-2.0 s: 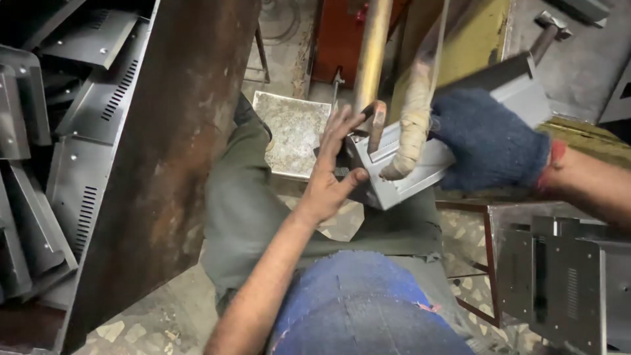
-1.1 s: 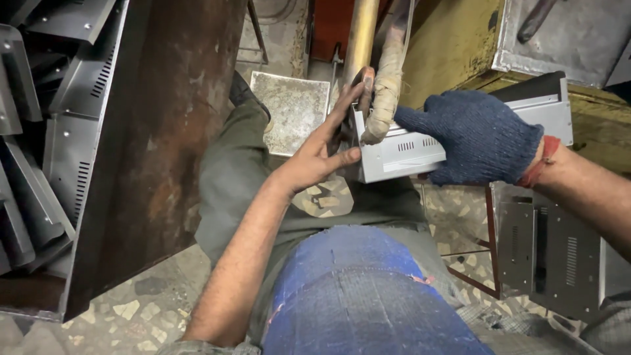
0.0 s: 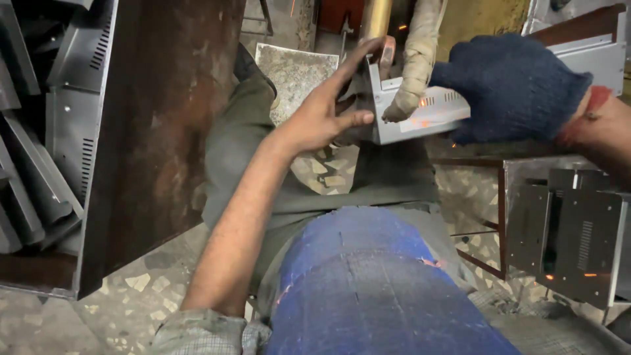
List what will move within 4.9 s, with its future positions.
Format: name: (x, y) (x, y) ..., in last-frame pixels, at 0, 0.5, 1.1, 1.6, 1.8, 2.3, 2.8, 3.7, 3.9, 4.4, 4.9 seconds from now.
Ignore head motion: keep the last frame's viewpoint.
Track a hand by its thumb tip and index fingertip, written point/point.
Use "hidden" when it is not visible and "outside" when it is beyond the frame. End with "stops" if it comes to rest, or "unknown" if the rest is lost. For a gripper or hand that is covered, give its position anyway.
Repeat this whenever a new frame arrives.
grey sheet-metal chassis with vented end panel: (488, 87) (487, 74) (493, 85) (351, 173) (397, 199) (291, 121) (295, 58) (312, 64) (310, 68) (338, 54) (322, 60)
left hand: (368, 127)/(374, 46) (361, 115)/(375, 35) (372, 129)/(380, 56) (252, 117)/(266, 112) (222, 188)/(247, 165) (376, 151)/(342, 144) (375, 98)/(343, 82) (375, 67)/(346, 49) (363, 62)/(344, 41) (391, 32)/(369, 39) (383, 56)/(362, 41)
right hand: (462, 134)/(436, 80) (460, 117)/(438, 60) (463, 131)/(442, 77) (456, 236)/(464, 136) (530, 143)/(520, 115) (414, 205)/(425, 139) (382, 157)/(402, 103) (402, 115)/(404, 89) (396, 111)/(409, 102) (426, 91)/(428, 60) (416, 110)/(415, 78)

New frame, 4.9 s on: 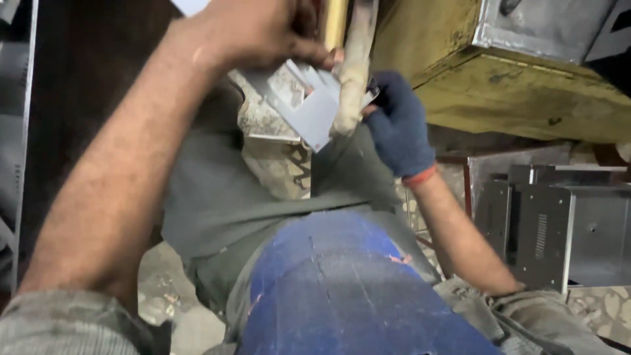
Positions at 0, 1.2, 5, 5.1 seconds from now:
grey sheet-metal chassis with vented end panel: (271, 69) (470, 238) hidden hidden
left hand: (330, 64)/(311, 49) (405, 240)/(403, 247) outside outside
right hand: (371, 116)/(367, 84) (564, 236)/(575, 240) (474, 3)/outside (500, 69)/(479, 44)

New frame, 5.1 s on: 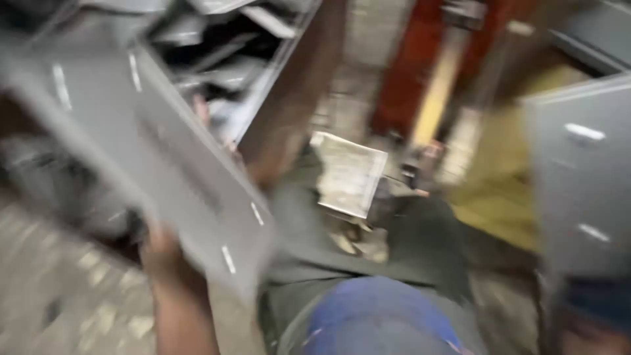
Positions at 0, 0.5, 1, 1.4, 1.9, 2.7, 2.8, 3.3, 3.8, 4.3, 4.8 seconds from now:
narrow vented metal side panel: (163, 163) (261, 244) (355, 226) (359, 216) (359, 213) (359, 209) (362, 205) (379, 158) (385, 153) (382, 154) hidden
large metal chassis plate with holes: (587, 177) (512, 172) (448, 175) (450, 179) (449, 181) (449, 173) (453, 169) (463, 137) (466, 139) (465, 138) (453, 159)
left hand: (180, 201)/(159, 132) (234, 234)/(312, 195) (341, 200)/(336, 199) (345, 194)/(357, 193) (345, 187)/(363, 188) (391, 268)/(350, 185) (395, 263)/(352, 182) (409, 205)/(374, 132) (410, 204)/(375, 128) (408, 200)/(372, 130) (356, 192)/(362, 167)
right hand: (600, 201)/(580, 178) (502, 243)/(495, 220) (450, 236)/(445, 224) (451, 241)/(444, 228) (443, 241)/(441, 226) (445, 238)/(439, 228) (446, 228)/(444, 217) (439, 190)/(438, 188) (463, 181)/(444, 174) (463, 183)/(456, 182) (510, 199)/(492, 170)

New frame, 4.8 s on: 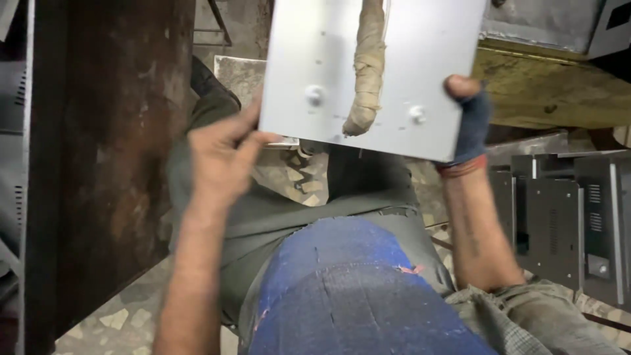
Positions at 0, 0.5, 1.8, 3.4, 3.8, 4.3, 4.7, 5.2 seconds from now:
narrow vented metal side panel: hidden hidden hidden (273, 121) (327, 145) (289, 110) (302, 112) (320, 126)
large metal chassis plate with holes: (373, 54) (430, 41) (393, 44) (311, 28) (353, 55) (362, 90) (395, 93) (438, 109)
left hand: (269, 137)/(263, 102) (335, 127)/(344, 102) (302, 144)/(301, 106) (205, 88)/(194, 56) (287, 113)/(276, 66) (304, 86)/(298, 47) (329, 122)/(310, 52) (341, 154)/(327, 73)
right hand: (450, 86)/(424, 54) (525, 32)/(499, 15) (480, 43)/(459, 22) (394, 86)/(384, 80) (394, 107)/(385, 111) (356, 125)/(385, 115) (368, 136)/(367, 101) (404, 156)/(378, 103)

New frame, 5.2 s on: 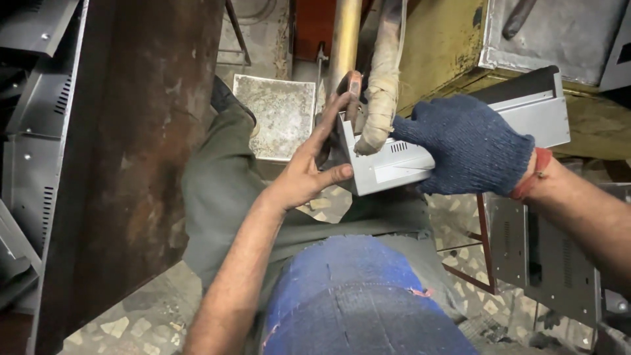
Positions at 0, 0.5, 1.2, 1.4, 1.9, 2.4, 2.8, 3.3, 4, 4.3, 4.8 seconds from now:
narrow vented metal side panel: (338, 148) (345, 150) (344, 144) (340, 128) (342, 120) (337, 151) (305, 205) hidden hidden hidden hidden
large metal chassis plate with holes: (454, 136) (456, 136) (458, 130) (459, 120) (455, 115) (461, 134) (445, 227) (270, 181) (275, 104) (288, 105) (291, 105)
left hand: (358, 176)/(347, 100) (363, 179)/(349, 99) (360, 170)/(348, 98) (349, 156)/(343, 86) (350, 152)/(345, 79) (348, 175)/(342, 99) (248, 165)/(250, 176) (345, 188)/(319, 195) (340, 118)/(325, 105) (347, 114)/(325, 97) (342, 107)/(325, 95)
right hand: (418, 179)/(394, 128) (420, 175)/(402, 134) (426, 171)/(408, 128) (425, 157)/(416, 115) (428, 159)/(412, 107) (420, 173)/(408, 133) (425, 261)/(417, 173) (380, 245)/(393, 163) (353, 157)/(370, 125) (355, 148)/(370, 119) (370, 141)/(372, 116)

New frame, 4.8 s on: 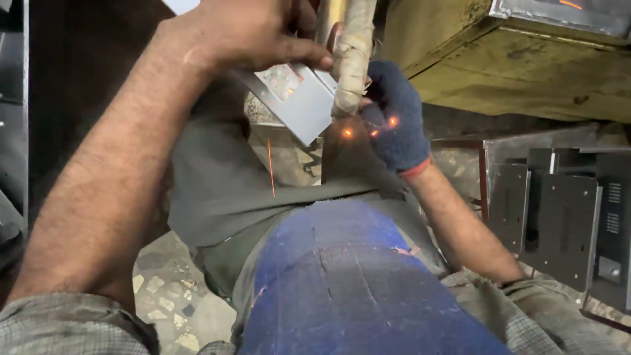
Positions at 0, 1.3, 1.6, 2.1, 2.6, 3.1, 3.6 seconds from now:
narrow vented metal side panel: hidden hidden (349, 154) (458, 275) outside (613, 222) outside
large metal chassis plate with holes: (266, 64) (241, 46) (251, 107) (397, 208) outside outside outside
left hand: (322, 64)/(305, 52) (311, 66)/(311, 56) (318, 106)/(295, 114) (367, 242)/(372, 243) (343, 262)/(364, 236) (335, 249)/(352, 224) (327, 239)/(340, 217)
right hand: (357, 104)/(358, 74) (359, 100)/(361, 76) (369, 103)/(360, 99) (501, 175)/(515, 205) outside outside outside

